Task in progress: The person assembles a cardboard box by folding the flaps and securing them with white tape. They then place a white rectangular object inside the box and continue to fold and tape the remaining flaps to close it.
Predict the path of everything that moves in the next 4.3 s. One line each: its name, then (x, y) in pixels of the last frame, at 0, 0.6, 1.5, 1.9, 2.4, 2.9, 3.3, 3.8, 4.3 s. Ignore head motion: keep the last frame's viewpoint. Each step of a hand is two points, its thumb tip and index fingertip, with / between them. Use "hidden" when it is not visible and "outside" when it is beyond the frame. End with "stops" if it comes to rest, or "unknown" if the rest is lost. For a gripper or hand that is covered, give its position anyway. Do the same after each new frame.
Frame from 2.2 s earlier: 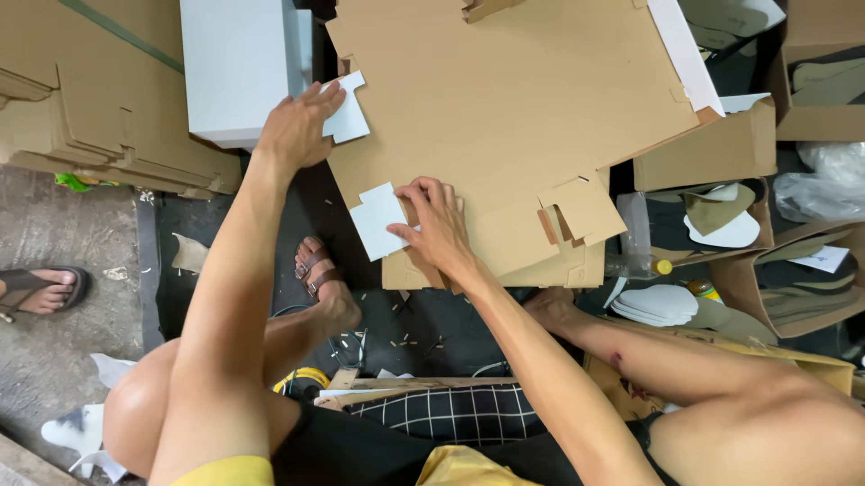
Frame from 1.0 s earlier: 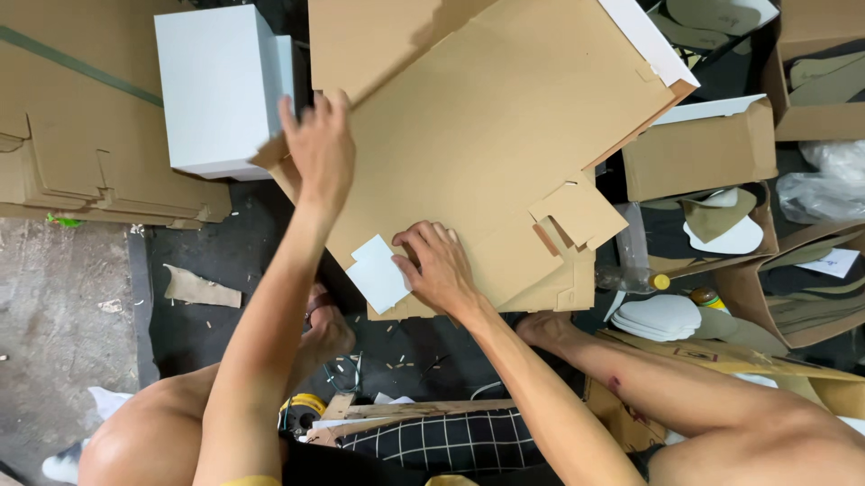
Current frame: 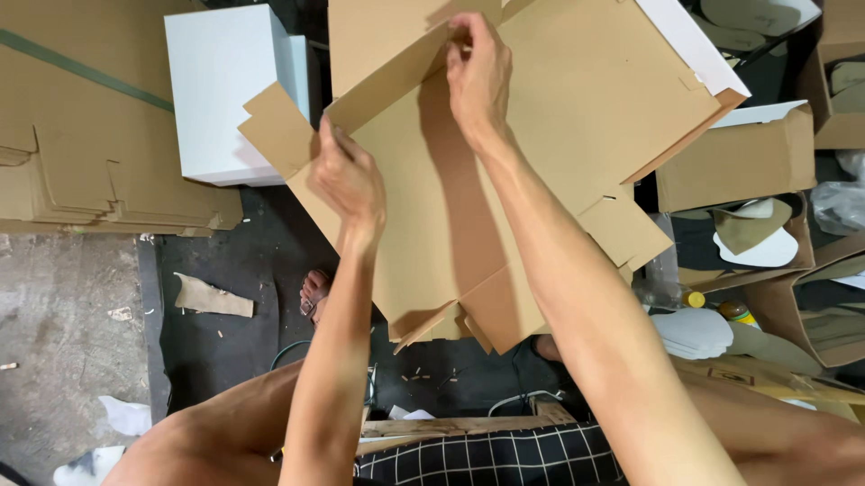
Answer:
brown and white folding cardboard box: (493, 162) (508, 156) (483, 212) (460, 217) (497, 212) (510, 190) (515, 188) (519, 181) (514, 169)
left hand: (333, 135)/(324, 117) (348, 198)/(300, 179) (429, 346)/(367, 334) (383, 323)/(376, 323) (384, 332)/(382, 328) (330, 240)/(316, 226) (406, 277)/(403, 268) (441, 301)/(434, 305) (450, 306)/(448, 298)
right hand: (452, 50)/(446, 32) (597, 196)/(608, 188) (461, 407)/(454, 402) (581, 282)/(589, 252) (502, 335)/(493, 322) (550, 304)/(555, 304) (565, 286)/(580, 265) (539, 303)/(542, 295) (518, 296)/(503, 278)

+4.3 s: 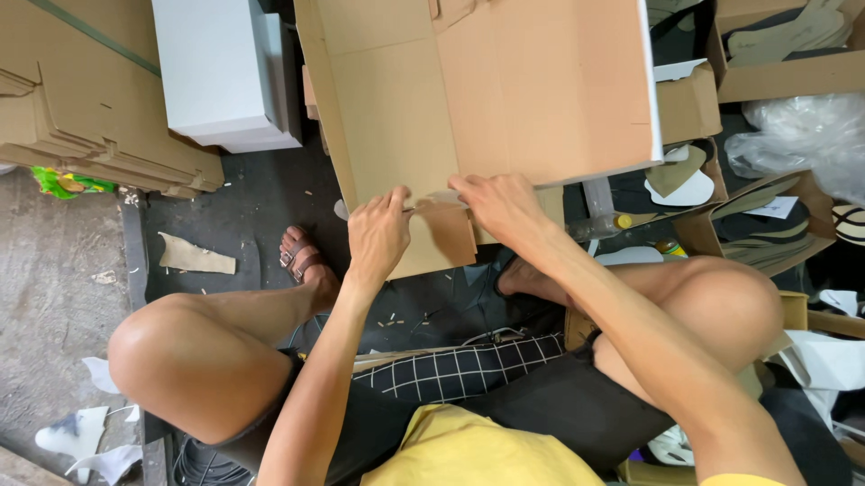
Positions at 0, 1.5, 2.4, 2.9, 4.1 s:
brown and white folding cardboard box: (459, 101) (462, 106) (456, 110) (447, 114) (435, 125)
right hand: (464, 195)/(451, 181) (463, 202)/(447, 188) (449, 208)/(433, 196) (432, 210)/(427, 206) (436, 237)/(414, 225)

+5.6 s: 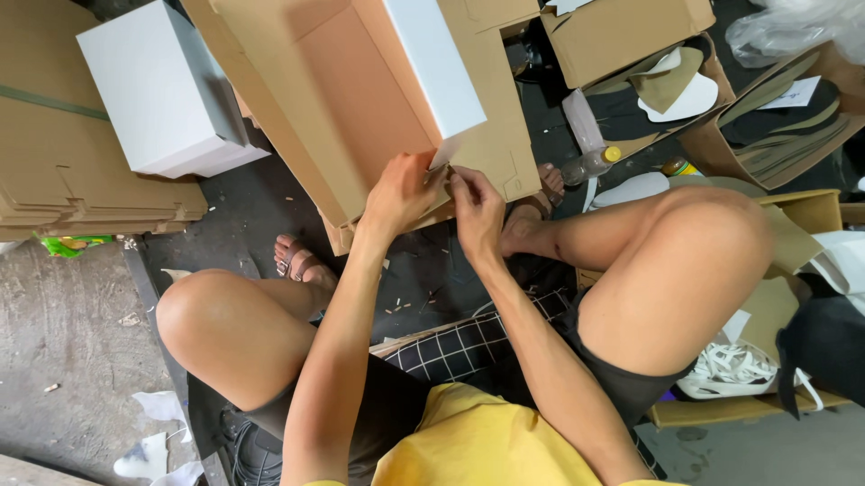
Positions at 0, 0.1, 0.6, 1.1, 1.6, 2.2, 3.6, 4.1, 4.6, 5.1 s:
brown and white folding cardboard box: (358, 94) (351, 97) (360, 96) (359, 96) (343, 111) (330, 123) (327, 146) (331, 144) (333, 144) (339, 143)
left hand: (442, 182)/(432, 184) (440, 175)/(429, 180) (444, 176)/(429, 183) (433, 184)/(426, 186) (432, 177)/(454, 159) (444, 133)/(446, 124) (418, 244)/(422, 240) stops
right hand: (455, 178)/(451, 169) (454, 181)/(451, 167) (453, 182)/(452, 164) (451, 178)/(451, 168) (443, 178)/(451, 160) (434, 158)/(445, 131) (432, 245)/(431, 231) (434, 238)/(446, 239) (444, 237)/(453, 240) (437, 239)/(444, 239)

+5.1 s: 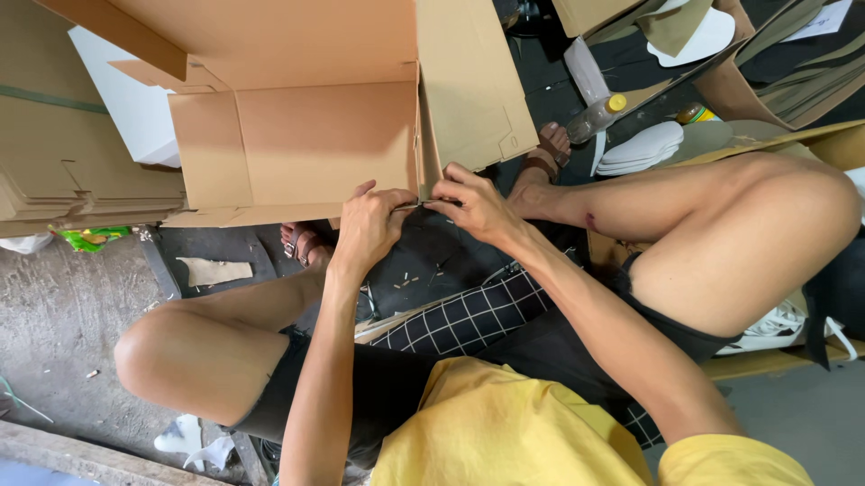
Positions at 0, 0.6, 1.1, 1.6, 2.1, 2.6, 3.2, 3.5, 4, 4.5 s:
brown and white folding cardboard box: (318, 108) (304, 112) (304, 118) (299, 124) (285, 137) (250, 141) (249, 141) (244, 134) (315, 101) (348, 125)
left hand: (409, 211)/(415, 203) (415, 203)/(418, 187) (414, 204)/(420, 185) (413, 207)/(416, 181) (407, 194)/(415, 193) (396, 166)/(396, 162) (397, 175)/(402, 171) (385, 174)/(393, 181) (373, 186)/(374, 171) (260, 203)/(241, 189)
right hand: (428, 201)/(435, 201) (425, 192)/(426, 175) (419, 191)/(420, 176) (418, 231)/(422, 172) (408, 204)/(422, 194) (393, 158)/(389, 158) (395, 152)/(388, 150) (394, 140)/(389, 132) (437, 27)/(432, 16) (433, 152)/(420, 164)

